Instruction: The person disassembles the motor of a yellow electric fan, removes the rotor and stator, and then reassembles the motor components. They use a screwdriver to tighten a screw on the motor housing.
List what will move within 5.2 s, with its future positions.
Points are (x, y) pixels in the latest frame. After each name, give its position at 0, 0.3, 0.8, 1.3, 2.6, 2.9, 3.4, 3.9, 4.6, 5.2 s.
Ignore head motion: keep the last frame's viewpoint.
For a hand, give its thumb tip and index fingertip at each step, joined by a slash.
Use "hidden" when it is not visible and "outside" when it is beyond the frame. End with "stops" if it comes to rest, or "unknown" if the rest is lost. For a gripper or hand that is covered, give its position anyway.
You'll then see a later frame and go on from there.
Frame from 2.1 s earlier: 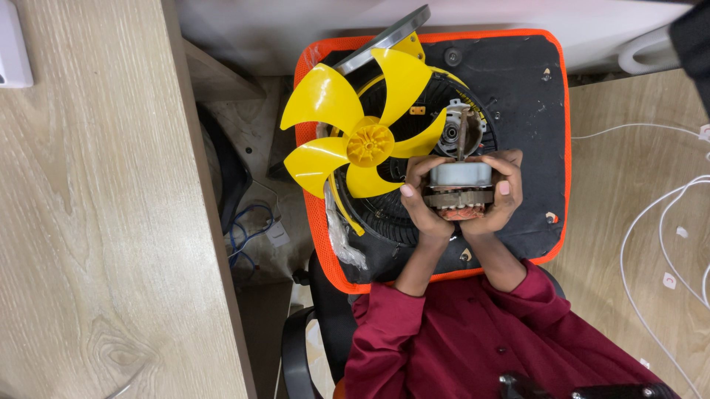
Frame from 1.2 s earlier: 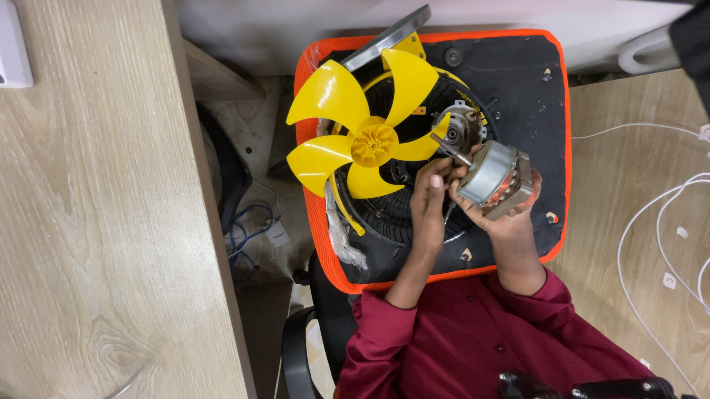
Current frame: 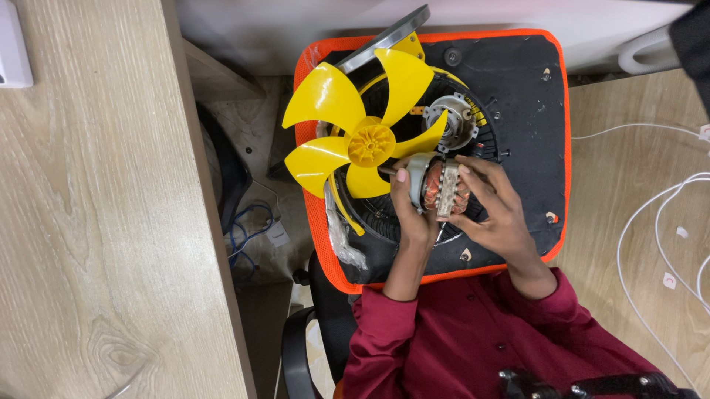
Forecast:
fan motor body with shaft and copper coils: (437, 185) (445, 187) (451, 187) (446, 192) (442, 193) (434, 191) stops
gray metal motor end cover: (450, 121) (450, 121) (450, 121) (450, 121) (450, 121) (450, 121) (453, 122) (487, 143) (472, 156) (499, 161)
left hand: (400, 171)/(415, 157) (424, 175)/(426, 156) (437, 178)/(436, 158) (421, 179)/(431, 162) (405, 175)/(451, 165) (391, 179)/(437, 165) stops
right hand: (441, 217)/(457, 168) (452, 219)/(464, 175) (448, 220)/(466, 180) (440, 226)/(466, 185) (429, 224)/(453, 187) (447, 231)/(469, 182) (463, 151)/(456, 141) (515, 146)/(513, 129) (479, 157)/(483, 135) (481, 183)/(508, 139)

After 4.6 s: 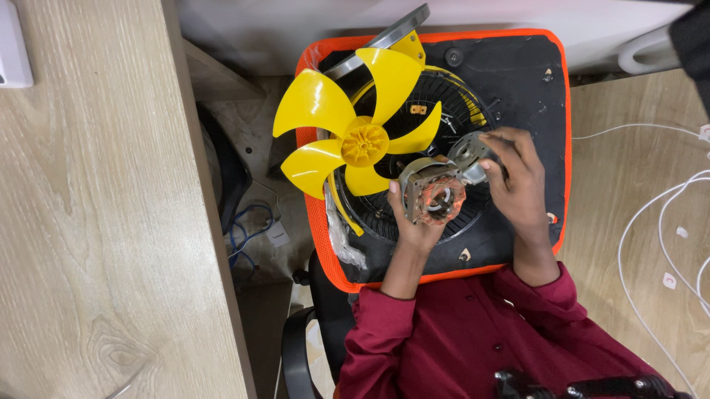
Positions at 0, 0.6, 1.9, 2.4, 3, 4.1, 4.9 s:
fan motor body with shaft and copper coils: (432, 191) (432, 190) (429, 186) (431, 189) (443, 191) (445, 171) (478, 160)
gray metal motor end cover: (472, 156) (498, 162) (449, 203) (460, 200) (471, 201) (456, 187) (494, 163)
left hand: (388, 180)/(434, 163) (390, 182)/(435, 165) (394, 184)/(444, 163) (411, 190)/(440, 163) (426, 193)/(443, 162) (401, 164)/(450, 151) (446, 187)/(450, 173)
right hand: (479, 157)/(482, 135) (480, 183)/(508, 139) (437, 236)/(473, 197) (447, 237)/(464, 191) (450, 231)/(485, 189) (431, 207)/(504, 148) (454, 192)/(506, 137)

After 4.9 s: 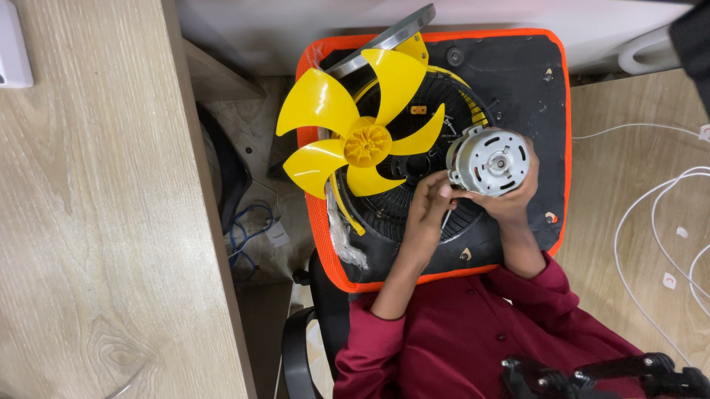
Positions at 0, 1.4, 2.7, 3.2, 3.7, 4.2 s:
fan motor body with shaft and copper coils: (477, 158) (461, 168) (460, 156) (472, 159) (464, 157) (459, 161)
gray metal motor end cover: (493, 162) (471, 190) (454, 178) (461, 181) (452, 178) (453, 184)
yellow five-blade fan propeller: (367, 142) (367, 142) (364, 139) (419, 67) (431, 62) (430, 59)
left hand: (446, 186)/(449, 172) (466, 214)/(454, 140) (424, 139)/(426, 109) (481, 87)/(495, 51) (484, 99)/(499, 72) (462, 207)/(443, 120)
right hand: (453, 191)/(505, 136) (478, 206)/(480, 138) (442, 189)/(473, 150) (445, 189)/(477, 152) (445, 189)/(477, 150) (449, 199)/(490, 153)

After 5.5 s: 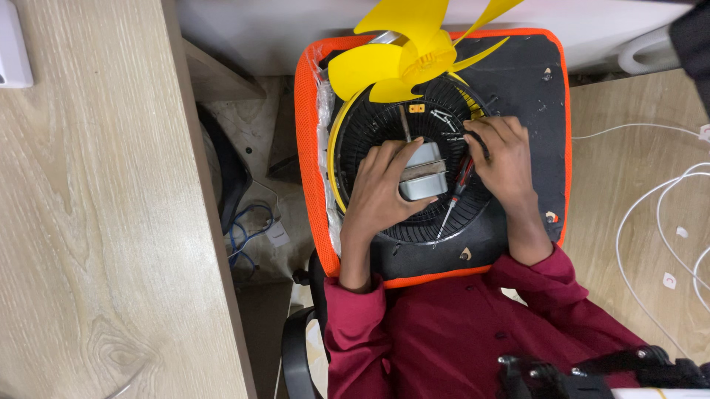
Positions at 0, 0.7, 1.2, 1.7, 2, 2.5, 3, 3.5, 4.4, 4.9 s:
fan motor body with shaft and copper coils: (422, 164) (424, 163) (432, 162) (440, 156) stops
gray metal motor end cover: (424, 186) (426, 185) (433, 183) (439, 177) stops
small silver screw: (454, 125) (454, 125) (453, 127) (452, 129) (466, 137) (450, 158) stops
left hand: (431, 204)/(420, 139) (430, 204)/(425, 136) (439, 200)/(433, 137) (451, 200)/(441, 132) (461, 195)/(440, 133) (446, 170)/(447, 157) stops
right hand: (467, 138)/(468, 125) (452, 129)/(452, 110) (462, 131)/(455, 110) (461, 134)/(464, 127) (473, 136)/(474, 130) (453, 157)/(458, 153) (446, 162)/(448, 154) (448, 162)/(453, 154) (451, 163)/(448, 155) (445, 164)/(450, 159)

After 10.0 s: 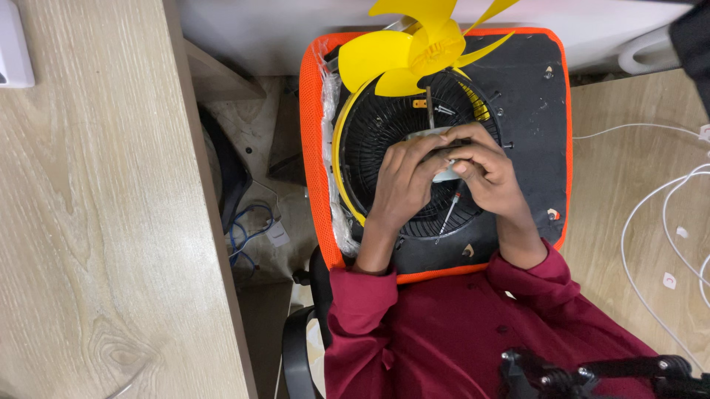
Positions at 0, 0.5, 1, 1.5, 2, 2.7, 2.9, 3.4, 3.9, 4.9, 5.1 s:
small silver screw: (451, 162) (455, 162) (458, 163) (461, 163) (463, 159) (485, 147) (483, 141) (479, 147) hidden hidden (474, 152)
left hand: (443, 164)/(444, 153) (445, 166)/(445, 154) (439, 167)/(449, 156) (442, 166)/(456, 156) (445, 161)/(458, 154) (468, 152)/(479, 140) (467, 156)/(479, 141) (466, 153)/(471, 139) (459, 152)/(464, 142) (455, 153)/(464, 144) (461, 152)/(466, 140)
right hand: (450, 167)/(442, 157) (451, 162)/(449, 159) (449, 165)/(449, 160) (459, 173)/(455, 160) (466, 160)/(460, 158) (488, 152)/(479, 144) (483, 151)/(481, 143) (482, 157)/(470, 143) (474, 152)/(469, 148) (472, 152)/(467, 146) (477, 156)/(462, 150)

